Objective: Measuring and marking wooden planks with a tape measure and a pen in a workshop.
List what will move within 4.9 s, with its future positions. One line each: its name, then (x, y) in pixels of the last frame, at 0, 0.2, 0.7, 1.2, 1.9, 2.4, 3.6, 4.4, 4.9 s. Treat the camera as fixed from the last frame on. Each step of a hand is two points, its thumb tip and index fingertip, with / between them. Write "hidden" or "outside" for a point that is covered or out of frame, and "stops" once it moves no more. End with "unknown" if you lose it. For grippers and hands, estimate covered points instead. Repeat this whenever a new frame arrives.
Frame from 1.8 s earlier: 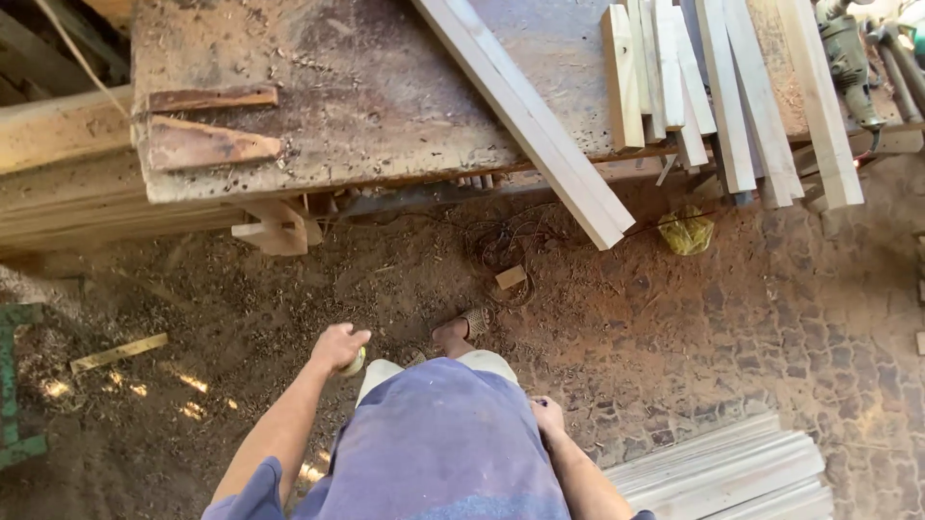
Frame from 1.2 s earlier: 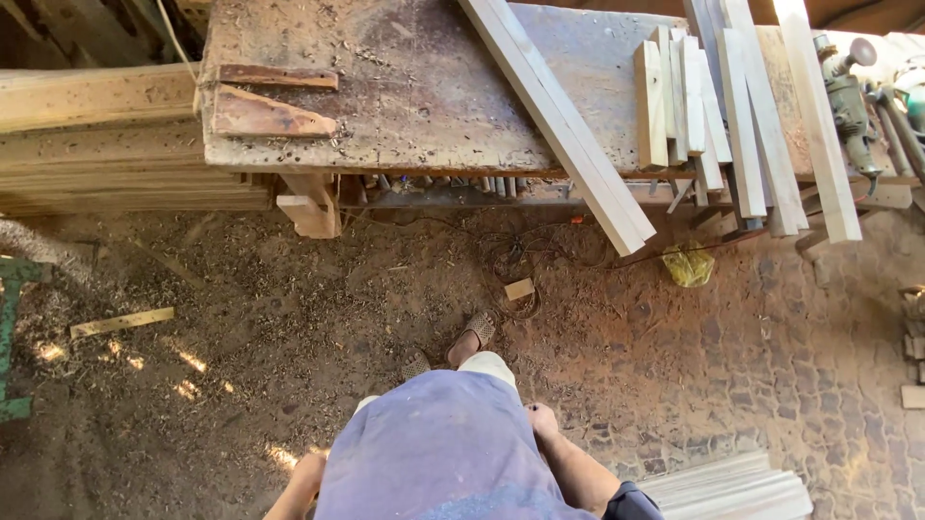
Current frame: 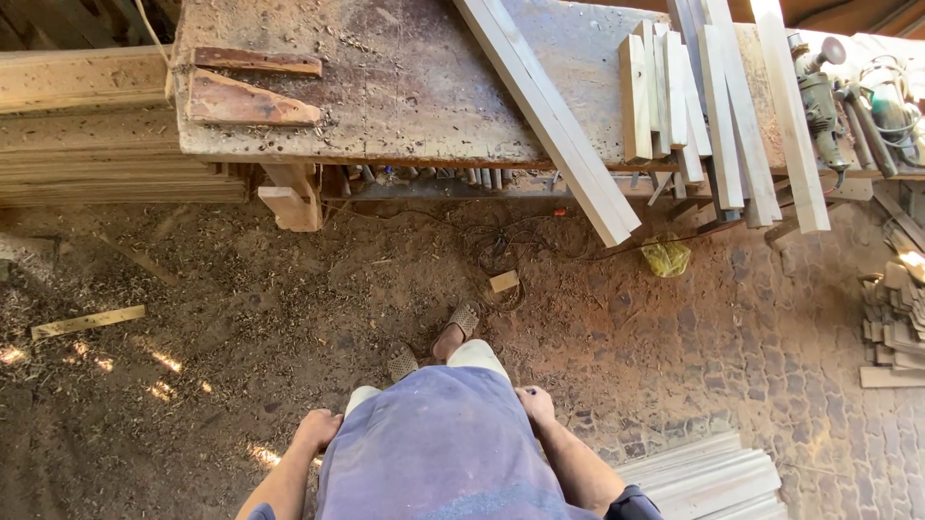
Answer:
pair of long pale wooden planks: (538, 95) (538, 95) (538, 95) (511, 92) (479, 82) (478, 45) (502, 92) stops
yellow tape measure: hidden hidden hidden (344, 348) (360, 269) (373, 207) (331, 206) (310, 208) (332, 212)
blue pen: (528, 391) (527, 381) hidden hidden (595, 278) (513, 112) (529, 250) (505, 333) (584, 224)
left hand: (341, 416)/(333, 430) (346, 414)/(334, 429) (356, 390)/(351, 394) (358, 321)/(338, 324) (373, 174)/(356, 183) (380, 192)/(363, 206) (353, 183)/(350, 196) (335, 183)/(333, 195) (353, 184)/(344, 196)
right hand: (515, 392)/(517, 395) (519, 381)/(518, 384) (569, 297)/(557, 306) (599, 251)/(595, 264) (588, 257)/(597, 272) (469, 141)/(503, 99) (520, 234)/(516, 237) (485, 327)/(485, 336) (566, 215)/(565, 208)

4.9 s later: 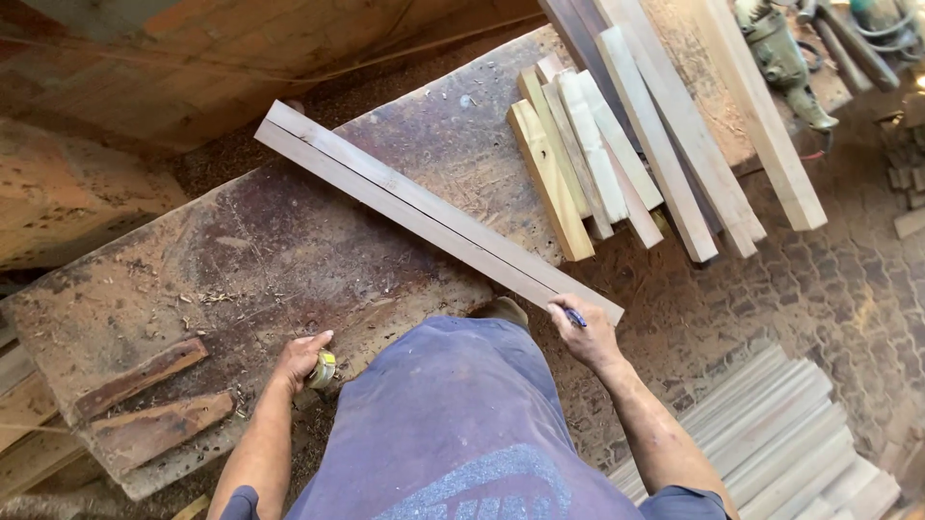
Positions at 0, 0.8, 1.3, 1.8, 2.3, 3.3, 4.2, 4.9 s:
yellow tape measure: (322, 370) hidden hidden (336, 378) (351, 353) (413, 321) (345, 360) (346, 369)
blue pen: (574, 316) (572, 174) (574, 156) (553, 269) (505, 305) (455, 281) (527, 243) (532, 239)
left hand: (329, 334)/(327, 340) (358, 383)/(362, 399) (332, 402)/(331, 414) (339, 351)/(345, 362) (350, 322)/(364, 320) (453, 302)/(442, 296) (350, 328)/(352, 348) (364, 338)/(362, 357)
right hand: (551, 312)/(548, 302) (543, 193)/(568, 150) (543, 176)/(571, 137) (534, 273)/(539, 254) (487, 293)/(482, 288) (433, 301)/(429, 278) (499, 273)/(520, 223) (508, 275)/(523, 222)

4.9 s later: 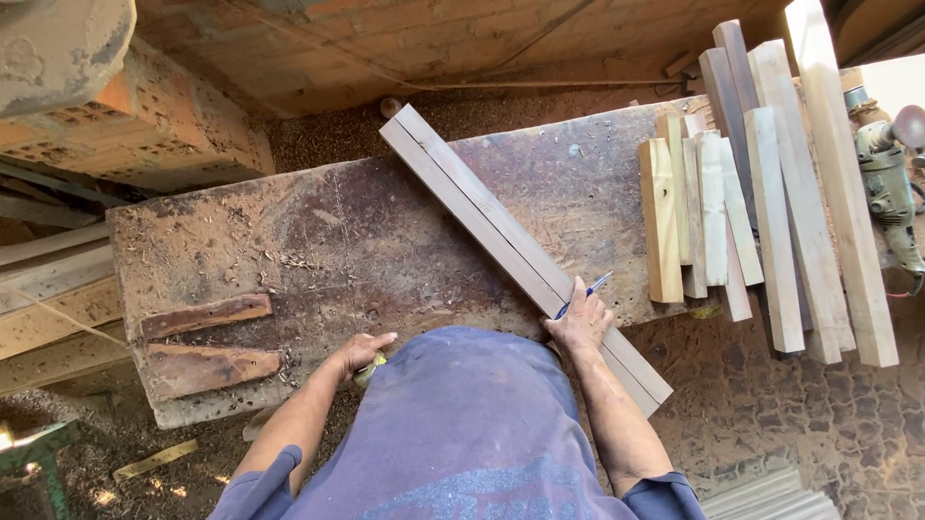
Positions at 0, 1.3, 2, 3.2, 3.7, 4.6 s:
yellow tape measure: (371, 367) (472, 339) (371, 363) (364, 361) (361, 376) (370, 381)
blue pen: (582, 296) (516, 312) (574, 273) (554, 232) (536, 222) (533, 229)
left hand: (398, 343)/(386, 358) (502, 302)/(499, 316) (382, 327)/(380, 341) (375, 325)/(376, 338) (372, 340)/(370, 353) (389, 346)/(382, 361)
right hand: (549, 323)/(579, 277) (490, 327)/(500, 306) (540, 303)/(567, 257) (503, 272)/(539, 230) (493, 266)/(523, 224) (494, 271)/(523, 231)

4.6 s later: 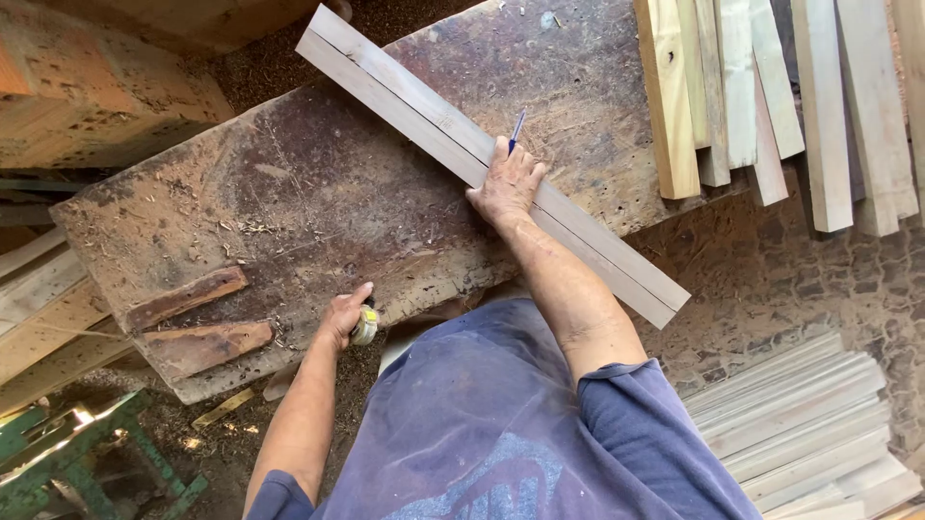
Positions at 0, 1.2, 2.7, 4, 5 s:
pair of long pale wooden planks: (487, 163) (485, 143) (468, 141) (515, 187) (515, 187)
yellow tape measure: (364, 324) (366, 307) (374, 312) (428, 239) (313, 77)
blue pen: (515, 133) (518, 104) (494, 103) (457, 168) (510, 105)
left hand: (377, 286)/(376, 302) (376, 269)/(379, 285) (381, 286)/(383, 305) (454, 207)/(444, 224) (331, 73)/(315, 94)
right hand: (478, 190)/(502, 137) (473, 169)/(500, 118) (457, 167)/(476, 98) (439, 209)/(442, 200) (489, 140)/(495, 139)

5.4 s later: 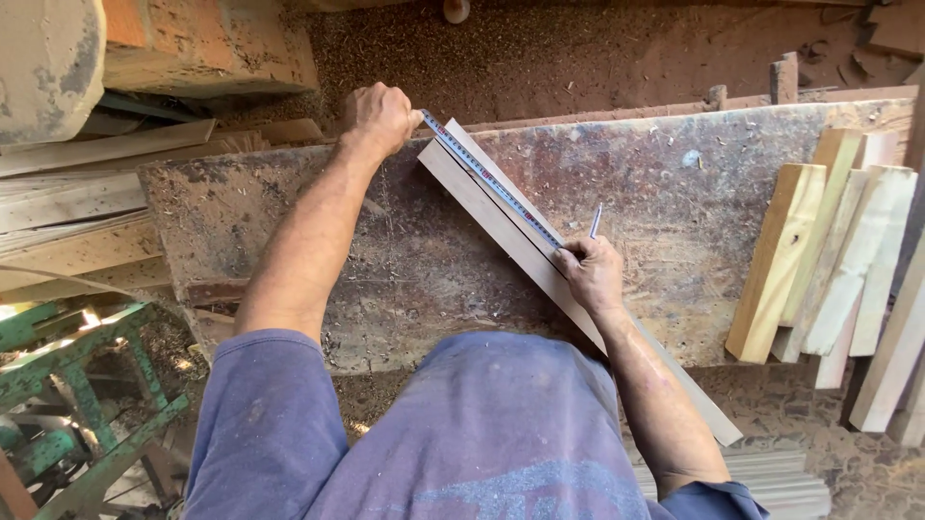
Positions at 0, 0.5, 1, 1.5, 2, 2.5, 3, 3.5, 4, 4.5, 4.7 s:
pair of long pale wooden planks: (561, 270) (561, 255) (560, 256) (568, 231) (568, 231) (568, 231) (568, 231) (568, 231) (568, 231) (568, 231) (555, 215)
yellow tape measure: (402, 116) (363, 216) (391, 347) (400, 351) (394, 349) (386, 329) (385, 320) (401, 314) (397, 316) (393, 314) (389, 316)
blue pen: (594, 224) (572, 233) (550, 241) (600, 291) (623, 337) (621, 335) (625, 332) (625, 323) (620, 321) (623, 316) (633, 311)
left hand: (417, 117)/(402, 136) (400, 206)/(363, 204) (414, 318)/(404, 331) (423, 325)/(410, 336) (419, 322)/(409, 332) (410, 306)/(401, 312) (408, 299)/(401, 304) (423, 295)/(415, 300) (419, 293)/(412, 296) stops
right hand: (561, 254)/(565, 252) (554, 256)/(573, 235) (520, 275)/(538, 254) (559, 308)/(588, 283) (590, 342)/(617, 330) (585, 336)/(617, 327) (584, 334)/(620, 324) (584, 328)/(621, 313) (582, 325)/(617, 311) (583, 320)/(613, 307) (589, 319)/(612, 309)

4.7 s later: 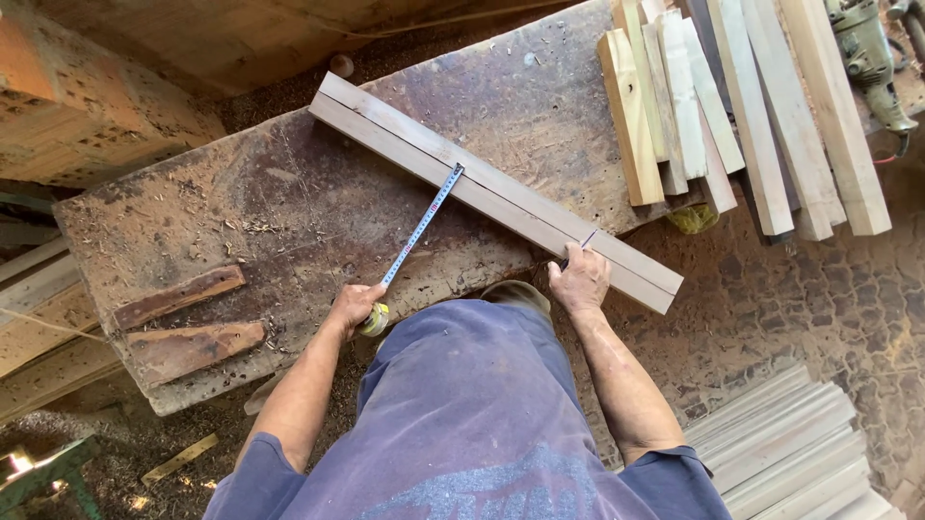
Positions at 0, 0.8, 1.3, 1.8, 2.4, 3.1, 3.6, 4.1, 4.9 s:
blue pen: (584, 243) (585, 235) (588, 233) (590, 230) (594, 230) (593, 227) (598, 226) (595, 220) (603, 221)
right hand: (552, 266)/(566, 248) (555, 271)/(569, 241) (555, 271)/(571, 241) (557, 270)/(572, 241) (560, 267)/(575, 239) (561, 264)/(578, 236) (565, 262)/(580, 234) (564, 258)/(579, 229) (571, 259)/(586, 231)

